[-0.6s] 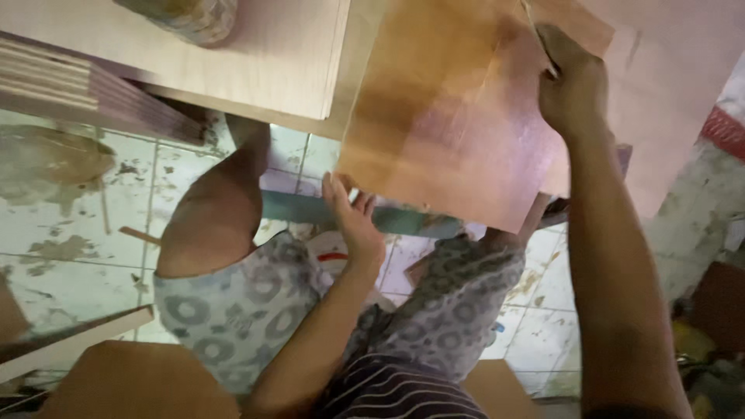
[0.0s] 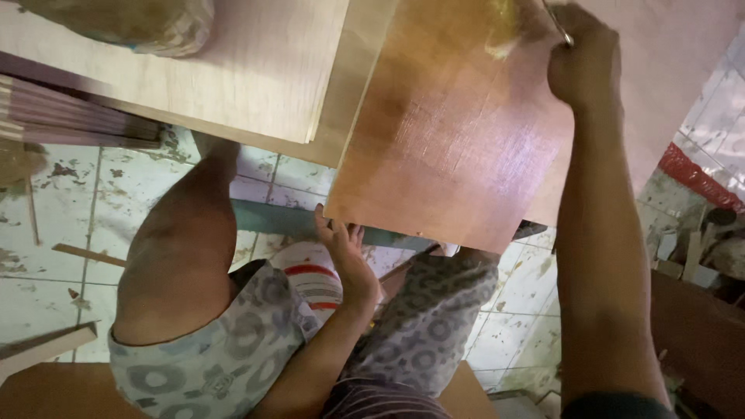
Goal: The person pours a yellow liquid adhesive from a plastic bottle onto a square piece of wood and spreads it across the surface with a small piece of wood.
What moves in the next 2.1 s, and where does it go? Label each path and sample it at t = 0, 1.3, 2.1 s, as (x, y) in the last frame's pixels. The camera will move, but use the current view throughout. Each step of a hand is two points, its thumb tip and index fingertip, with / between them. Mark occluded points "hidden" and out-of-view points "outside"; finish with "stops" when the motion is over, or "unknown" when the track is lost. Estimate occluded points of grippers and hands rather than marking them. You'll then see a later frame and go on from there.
square brown wooden panel: (456, 116) (440, 169) (467, 131)
small wooden spreader: (556, 22) (410, 252) (464, 26)
left hand: (336, 224)/(318, 207) (308, 211)/(319, 195) (337, 226)/(356, 210)
right hand: (563, 50)/(534, 9) (407, 273)/(400, 238) (489, 46)/outside

